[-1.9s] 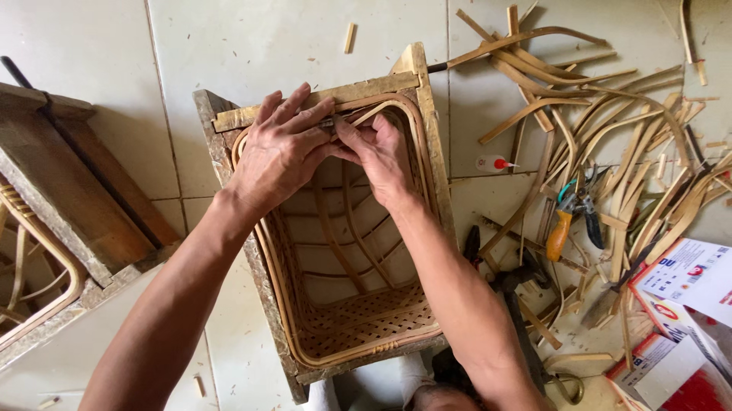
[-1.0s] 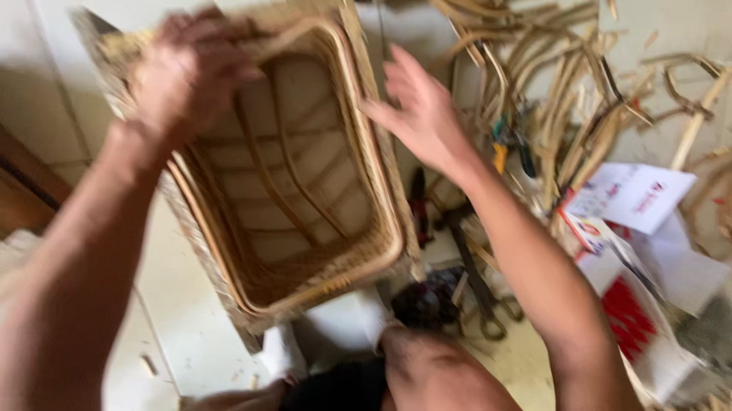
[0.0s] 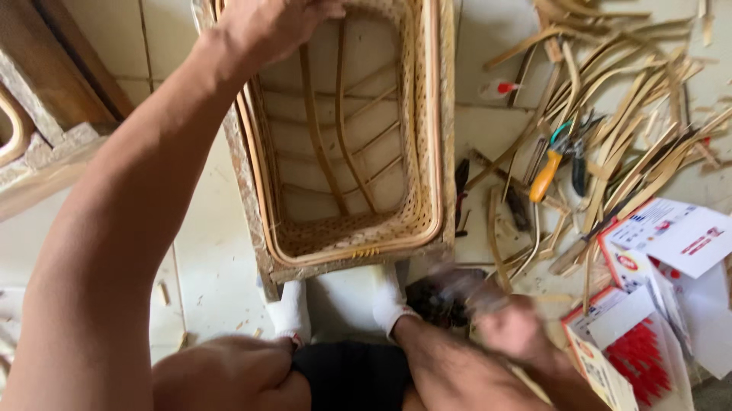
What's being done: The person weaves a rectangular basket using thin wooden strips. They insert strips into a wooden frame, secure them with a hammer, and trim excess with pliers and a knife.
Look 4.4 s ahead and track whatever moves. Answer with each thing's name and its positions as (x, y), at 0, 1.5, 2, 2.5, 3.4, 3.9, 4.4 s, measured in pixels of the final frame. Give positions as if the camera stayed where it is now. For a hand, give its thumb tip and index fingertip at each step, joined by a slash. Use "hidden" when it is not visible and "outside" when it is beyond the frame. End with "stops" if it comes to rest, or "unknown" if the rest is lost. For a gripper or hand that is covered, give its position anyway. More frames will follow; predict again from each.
hammer: (492, 314) (515, 275) (475, 283) (485, 279) (480, 205) (479, 178) (478, 169)
right hand: (475, 303)/(476, 287) (488, 285)/(500, 267) (460, 287)/(463, 281) (467, 275)/(467, 274) (459, 198)/(460, 190) (456, 166)/(451, 165) (462, 165)/(456, 166)

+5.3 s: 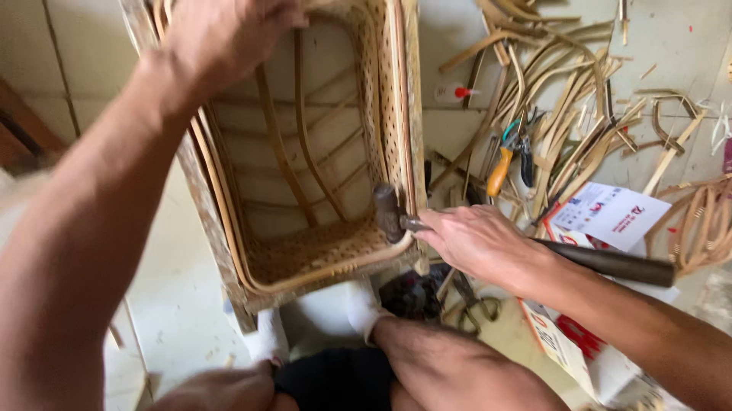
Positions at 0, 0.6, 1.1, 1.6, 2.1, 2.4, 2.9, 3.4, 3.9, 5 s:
woven basket in wooden frame: (297, 137) (309, 124) (305, 135) (313, 132) (314, 146) (306, 145) (301, 146) (313, 168) (320, 152) (320, 159)
hammer: (469, 234) (334, 239) (331, 270) (261, 273) (496, 244) (463, 273) (469, 266) stops
left hand: (290, 1)/(293, 4) (299, 5)/(286, 5) outside (291, 6)/outside (308, 22)/(306, 7) (298, 20)/(314, 2) (297, 10)/(299, 7) (255, 52)/(252, 47) (245, 59)/(244, 49) (251, 54)/(246, 50)
right hand: (418, 234)/(425, 223) (321, 249)/(304, 227) (314, 282)/(315, 268) (252, 285)/(232, 251) (485, 243)/(497, 232) (455, 269)/(466, 263) (398, 194)/(431, 157) (404, 161)/(410, 138) (360, 147)/(368, 99) (221, 178)/(207, 177)

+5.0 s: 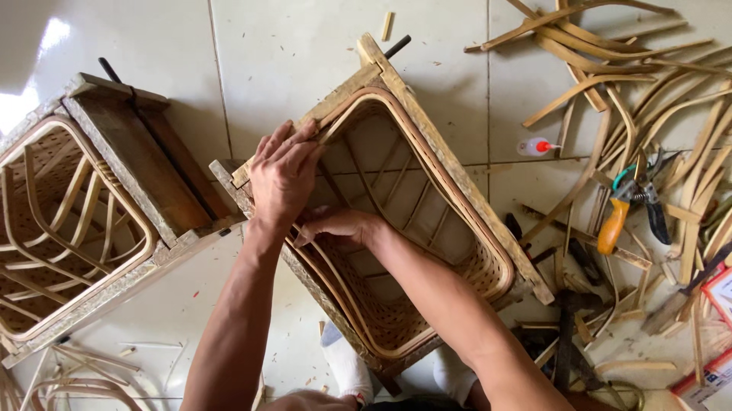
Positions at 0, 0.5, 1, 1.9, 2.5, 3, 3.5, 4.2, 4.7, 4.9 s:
woven basket in wooden frame: (383, 223) (393, 229) (393, 222) (373, 229) (372, 220) (360, 217) (362, 222) (351, 220) (357, 214) (365, 215)
long curved wooden strip: hidden hidden hidden hidden (605, 4) (596, 115) (429, 198) (397, 191) (408, 193) (417, 195)
left hand: (320, 146)/(316, 144) (331, 146)/(321, 122) (334, 140)/(327, 115) (311, 144)/(312, 126) (310, 137)/(307, 116) (304, 144)/(311, 135) (300, 140)/(298, 130) (296, 141)/(295, 123) (289, 143)/(308, 121) (296, 147)/(313, 123)
right hand: (303, 239)/(295, 237) (452, 158)/(417, 150) (447, 157)/(420, 146) (325, 110)/(305, 95) (524, 31)/(508, 24) (518, 5)/outside (372, 122)/(366, 93) (328, 153)/(320, 132) (331, 155)/(325, 136) (337, 155)/(328, 127)

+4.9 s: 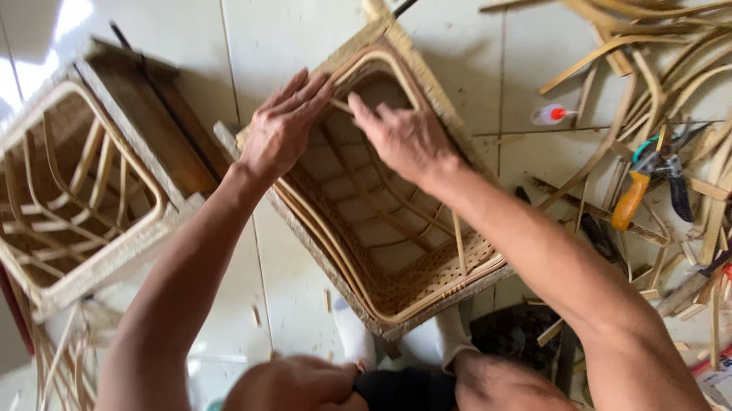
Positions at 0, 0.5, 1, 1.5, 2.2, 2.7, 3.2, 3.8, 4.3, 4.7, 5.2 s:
woven basket in wooden frame: (377, 188) (405, 201) (385, 162) (379, 166) (426, 173) (409, 165) (395, 163) (404, 154) (416, 153) (413, 155) (419, 154)
red-handled pliers: (540, 214) (540, 214) (540, 214) (540, 214) (602, 214) (376, 163) (343, 135) (347, 133) (349, 134) (341, 143) (515, 171)
long curved wooden strip: (435, 171) (432, 104) stops
left hand: (309, 111)/(329, 84) (332, 129)/(296, 120) (303, 160)/(278, 170) (298, 154)/(274, 159) (325, 148)/(292, 120) (289, 167)/(293, 130) (293, 167)/(290, 127) (296, 146)/(291, 125) (300, 159)/(299, 119) (307, 157)/(297, 125) (312, 139)/(292, 108)
right hand: (353, 122)/(344, 91) (493, 293)/(522, 311) (626, 228)/(619, 213) (607, 245)/(617, 239) (591, 217)/(594, 211) (401, 197)/(386, 185) (362, 159)/(382, 156) (366, 162)/(371, 157) (369, 161)/(382, 157) (359, 167)/(372, 159) (513, 197)/(512, 173)

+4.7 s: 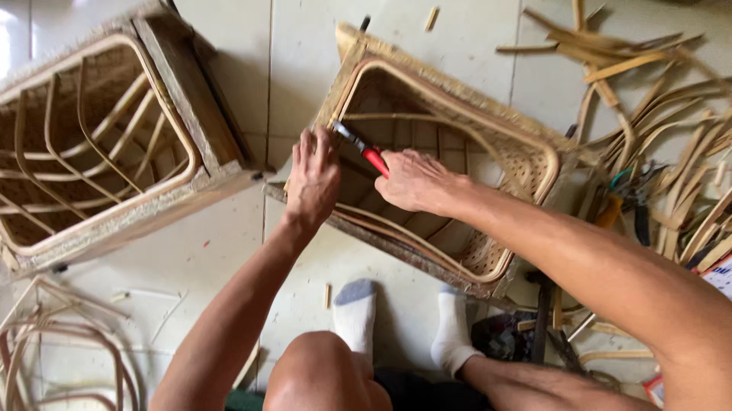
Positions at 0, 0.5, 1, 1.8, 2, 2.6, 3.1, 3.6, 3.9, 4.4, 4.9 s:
woven basket in wooden frame: (429, 171) (438, 170) (432, 179) (429, 185) (427, 188) (417, 190) (425, 183) (430, 174) (429, 163) (427, 173) (420, 167)
hammer: (542, 320) (542, 320) (542, 320) (573, 324) (629, 322) (423, 94) (394, 125) (378, 200) (354, 193) (362, 155) (596, 286)
red-handled pliers: (368, 153) (525, 189) (539, 300) (497, 300) stops
left hand: (329, 163)/(327, 132) (342, 146)/(329, 116) (352, 144)/(318, 151) (352, 145)/(319, 146) (341, 146)/(322, 143) (338, 153)/(320, 146) (341, 150)/(326, 143) (355, 145)/(336, 128) (349, 146)/(338, 145) (321, 158)/(309, 156) (333, 155)/(310, 162)
right hand: (386, 175)/(395, 170) (523, 212)/(520, 192) (523, 312)/(543, 309) (565, 337)/(586, 332) (615, 337)/(617, 338) (418, 99)/(415, 84) (393, 137)/(389, 114) (381, 206)/(369, 179) (355, 208)/(348, 185) (369, 161)/(364, 136) (596, 287)/(594, 265)

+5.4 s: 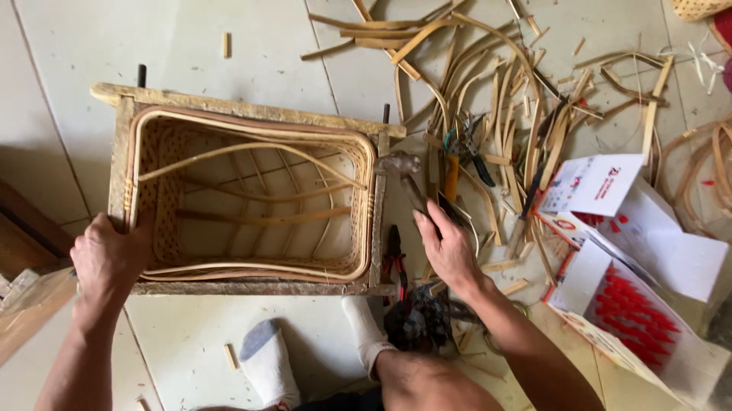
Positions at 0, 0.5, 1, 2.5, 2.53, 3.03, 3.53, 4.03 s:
woven basket in wooden frame: (252, 196) (246, 198) (241, 206) (262, 207) (262, 206) (172, 182) (197, 200) (207, 197)
hammer: (421, 208) (454, 301) (449, 286) stops
flat bent wooden strip: hidden hidden hidden (497, 76) (499, 75) (371, 133) (153, 156) (190, 187)
left hand: (153, 212)/(126, 233) (147, 218)/(123, 241) (130, 230)/(116, 243) (139, 224)/(113, 214) (139, 220)/(108, 208) (271, 277)/(281, 227) (112, 235)/(67, 204) (80, 235)/(48, 224)
right hand: (428, 218)/(425, 201) (451, 299)/(456, 283) (463, 182)/(468, 169) (494, 59)/(493, 60) (501, 58)/(495, 60) (377, 134)/(357, 144) (78, 144)/(42, 115) (120, 196)/(92, 180)

